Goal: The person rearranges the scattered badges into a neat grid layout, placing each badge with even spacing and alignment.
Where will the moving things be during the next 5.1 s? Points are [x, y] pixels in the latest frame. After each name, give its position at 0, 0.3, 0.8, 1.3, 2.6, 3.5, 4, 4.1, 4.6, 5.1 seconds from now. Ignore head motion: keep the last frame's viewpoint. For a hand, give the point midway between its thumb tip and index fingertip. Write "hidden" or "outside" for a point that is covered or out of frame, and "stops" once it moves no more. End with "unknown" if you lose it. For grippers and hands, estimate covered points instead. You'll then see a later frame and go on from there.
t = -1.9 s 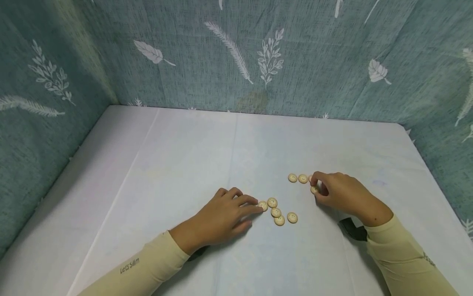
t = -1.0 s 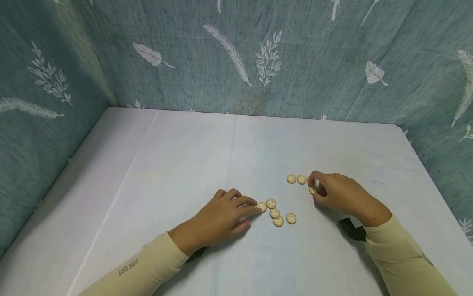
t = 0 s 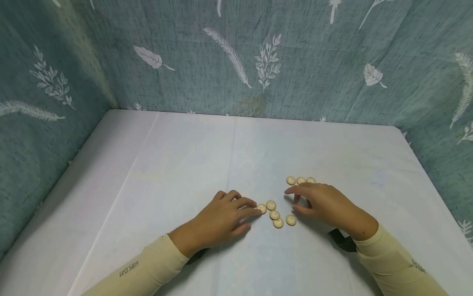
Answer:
right hand: [284, 200] [279, 206] [273, 214] [269, 218] [270, 222] [268, 220] [268, 217] stops

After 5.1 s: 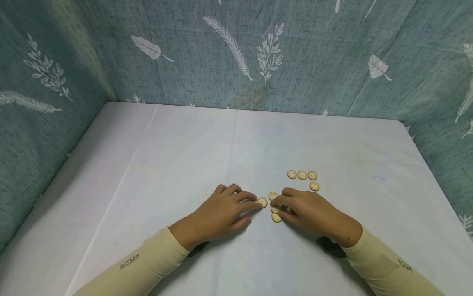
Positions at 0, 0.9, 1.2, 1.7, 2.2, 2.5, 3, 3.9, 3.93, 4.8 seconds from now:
round cream button badge: [275, 209] [276, 208] [277, 208] [278, 208] [280, 208] [280, 208] [282, 205] [289, 198] [289, 198] [293, 192]
right hand: [269, 209] [270, 209] [271, 208] [272, 207] [273, 207] [274, 208] [276, 204] [281, 198] [282, 198] [287, 193]

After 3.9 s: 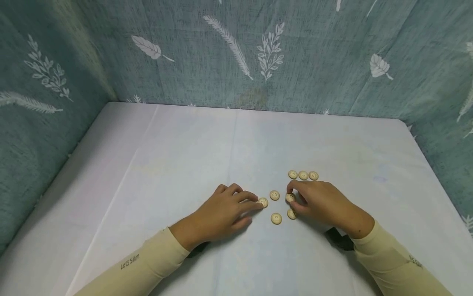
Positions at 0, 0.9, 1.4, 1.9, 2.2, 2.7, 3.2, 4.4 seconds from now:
round cream button badge: [290, 198] [294, 193] [296, 190] [300, 189] [301, 189] [303, 188] stops
right hand: [282, 198] [288, 193] [291, 190] [294, 189] [295, 189] stops

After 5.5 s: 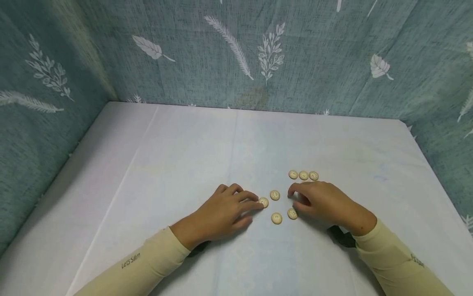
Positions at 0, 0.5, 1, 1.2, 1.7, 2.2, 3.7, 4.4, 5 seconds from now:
round cream button badge: [292, 214] [292, 214] [292, 214] [292, 214] [293, 213] [293, 211] [291, 209] [292, 203] [292, 203]
right hand: [286, 199] [283, 208] [285, 214] [286, 216] [285, 214] [286, 213] [285, 210] [286, 204] [286, 204]

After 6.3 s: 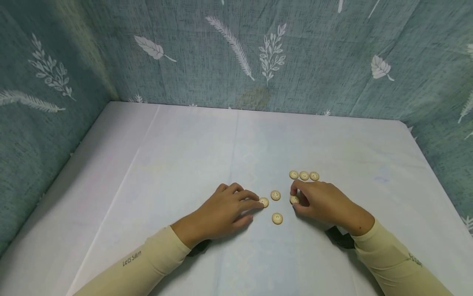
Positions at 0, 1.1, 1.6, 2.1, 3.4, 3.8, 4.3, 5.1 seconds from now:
round cream button badge: [294, 199] [296, 191] [296, 187] stops
right hand: [288, 200] [290, 191] [289, 188] [290, 187] [287, 186] [286, 189] [282, 197] [274, 214]

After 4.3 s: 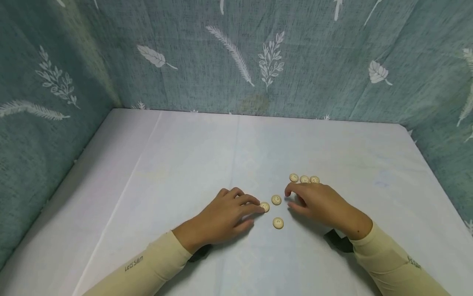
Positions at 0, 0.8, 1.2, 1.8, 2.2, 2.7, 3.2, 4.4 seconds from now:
right hand: [282, 201] [274, 218] [271, 223] stops

